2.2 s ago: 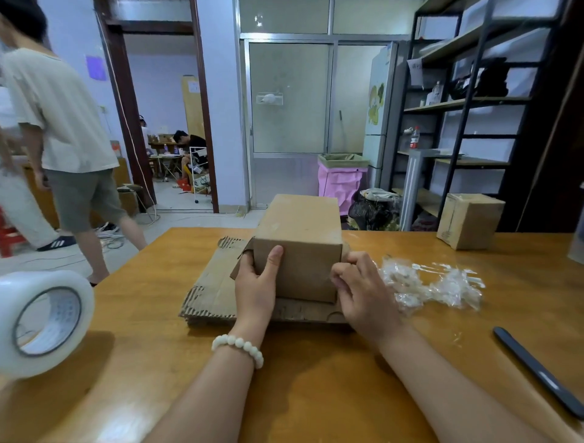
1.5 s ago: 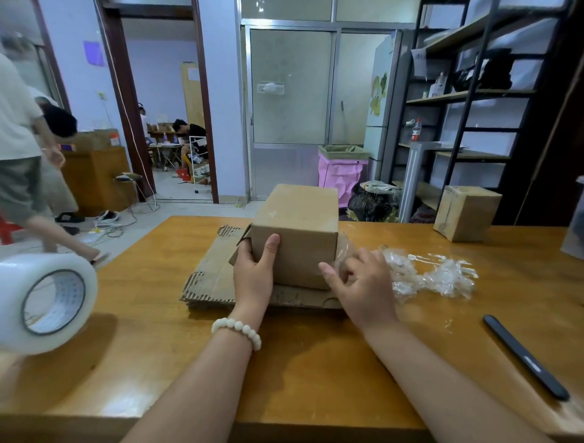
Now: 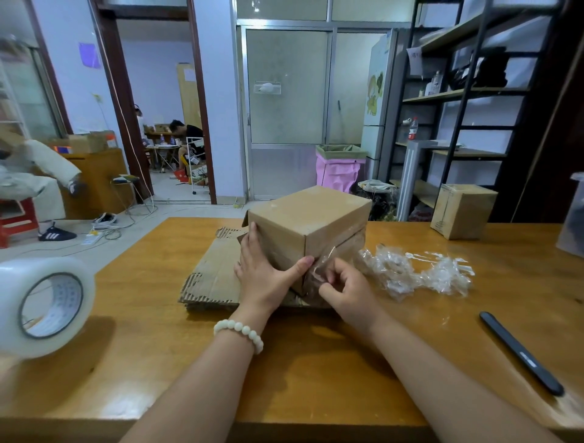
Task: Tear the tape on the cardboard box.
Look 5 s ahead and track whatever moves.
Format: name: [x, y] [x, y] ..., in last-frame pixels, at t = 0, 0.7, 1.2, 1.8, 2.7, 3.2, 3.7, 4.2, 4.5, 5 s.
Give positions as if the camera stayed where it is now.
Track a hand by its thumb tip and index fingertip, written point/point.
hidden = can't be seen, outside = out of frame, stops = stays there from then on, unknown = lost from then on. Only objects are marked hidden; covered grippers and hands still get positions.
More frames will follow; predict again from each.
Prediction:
strip of clear tape: [325, 266] [323, 265] [324, 267] [327, 269] [328, 258] [330, 254] [329, 260] [328, 263] [331, 260] [328, 268]
right hand: [318, 285]/[329, 285] [302, 290]/[331, 261] [315, 274]/[324, 277] [339, 261]/[329, 244] [326, 266]/[326, 262] [331, 266]/[327, 253] [330, 261]/[323, 265] [319, 269]/[331, 265] [323, 264]/[332, 269] [333, 282]/[327, 272]

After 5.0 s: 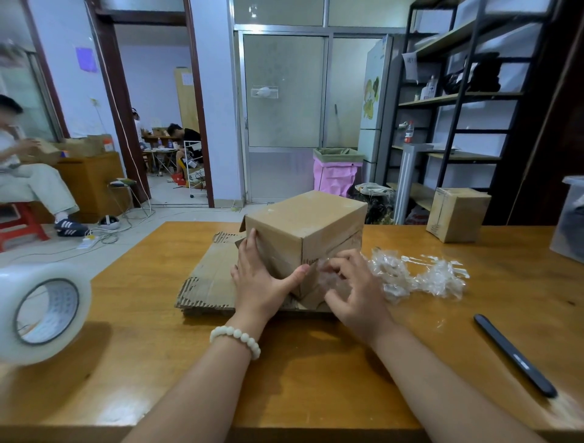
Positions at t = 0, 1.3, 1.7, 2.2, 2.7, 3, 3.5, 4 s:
right hand: [329, 286]/[322, 276] [319, 266]/[329, 275] [317, 281]/[322, 273] [323, 268]/[326, 269] [328, 271]/[337, 275] [329, 277]/[331, 269] [327, 276]/[328, 262] [322, 279]/[330, 265]

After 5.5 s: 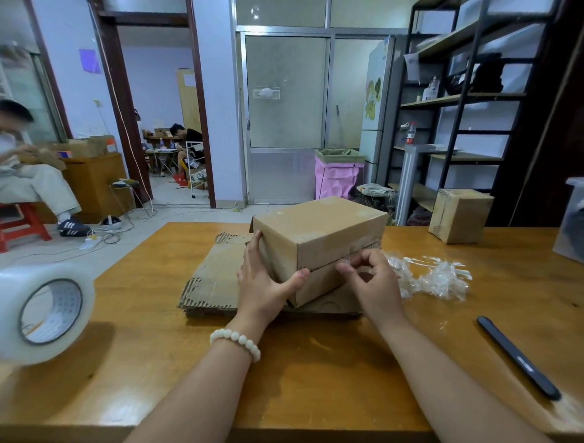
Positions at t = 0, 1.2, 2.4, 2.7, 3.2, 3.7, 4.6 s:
brown cardboard box: [317, 247] [316, 243] [324, 225] [320, 225] [297, 236] stops
strip of clear tape: [346, 263] [352, 266] [373, 245] [370, 247] [353, 255] [336, 267] hidden
left hand: [306, 270]/[259, 228] [303, 258]/[286, 235] [295, 255]/[262, 219] [285, 252]/[255, 220] [268, 253]/[259, 211] [308, 255]/[302, 230] [311, 258]/[304, 235]
right hand: [338, 264]/[350, 265] [339, 265]/[348, 259] [372, 247]/[376, 248] [368, 249]/[374, 251] [351, 257]/[355, 261] [330, 248]/[352, 250] [338, 247]/[355, 251]

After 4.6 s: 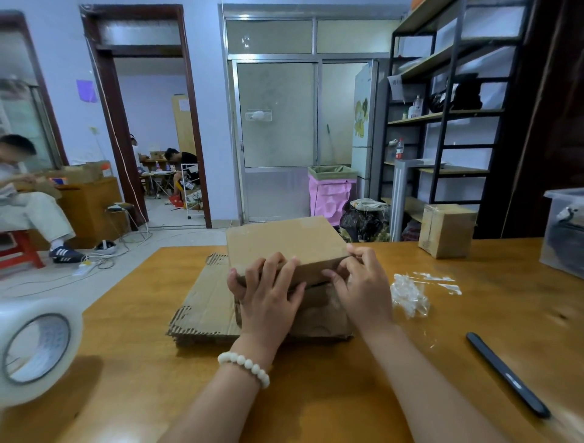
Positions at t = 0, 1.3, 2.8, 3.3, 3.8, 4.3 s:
brown cardboard box: [287, 261] [287, 264] [286, 264] [293, 258] [281, 239] [294, 248]
strip of clear tape: hidden [341, 259] [349, 302] [352, 304] [374, 287] [360, 289]
left hand: [298, 282]/[290, 259] [294, 280]/[287, 259] [298, 286]/[276, 253] [295, 306]/[284, 241] [289, 286]/[255, 232] [288, 290]/[244, 241]
right hand: [324, 270]/[342, 273] [347, 260]/[348, 271] [328, 290]/[343, 301] [351, 293]/[362, 296] [390, 286]/[385, 287] [347, 290]/[353, 265]

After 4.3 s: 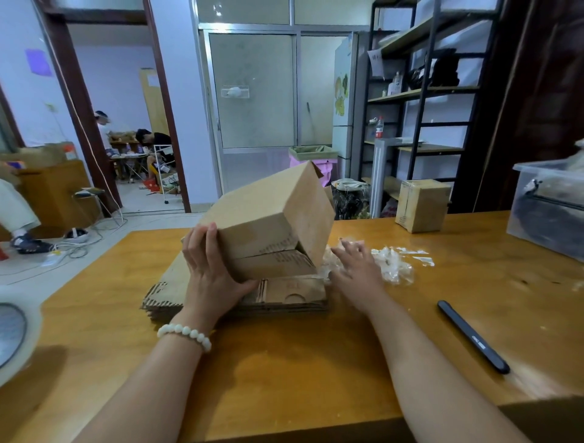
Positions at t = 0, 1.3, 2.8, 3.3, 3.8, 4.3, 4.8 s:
brown cardboard box: [269, 224] [252, 232] [256, 232] [286, 238] [280, 238] [285, 239] [287, 236]
stack of flattened cardboard: [240, 281] [240, 281] [240, 281] [240, 281] [249, 284] [261, 292] [260, 292]
strip of clear tape: [334, 261] [349, 250] stops
crumpled wad of clear tape: [391, 265] [410, 246] [394, 260] [403, 258] stops
left hand: [264, 267]/[214, 218] [249, 281]/[230, 222] [252, 280]/[238, 221] [241, 244]/[208, 216] [201, 270]/[170, 282] [221, 265]/[226, 248] [226, 262]/[233, 251]
right hand: [325, 265]/[331, 241] [409, 238]/[435, 218] [402, 257]/[395, 242] [347, 235]/[343, 231] [314, 265]/[318, 243] [347, 247]/[354, 244] [329, 239]/[351, 232]

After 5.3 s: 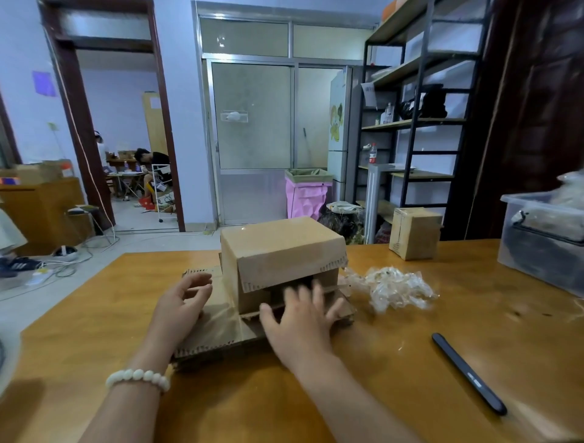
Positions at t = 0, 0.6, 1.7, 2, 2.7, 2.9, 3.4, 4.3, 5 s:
brown cardboard box: [282, 264] [265, 269] [246, 270] [241, 269] [249, 267] [254, 270] [249, 265] [247, 260] [257, 273]
left hand: [209, 286]/[214, 275] [195, 271]/[197, 261] [187, 262]/[191, 267] [194, 260]/[191, 264] [222, 274]/[211, 251] [252, 290]/[241, 251] [192, 277]/[173, 260] [267, 270]/[251, 255] [244, 291]/[218, 265]
right hand: [264, 297]/[285, 282] [268, 301]/[282, 282] [265, 307]/[273, 287] [263, 304]/[272, 284] [266, 306]/[274, 320] [269, 316]/[252, 315] [291, 294]/[289, 312] [298, 289]/[293, 290] [297, 274]/[296, 266]

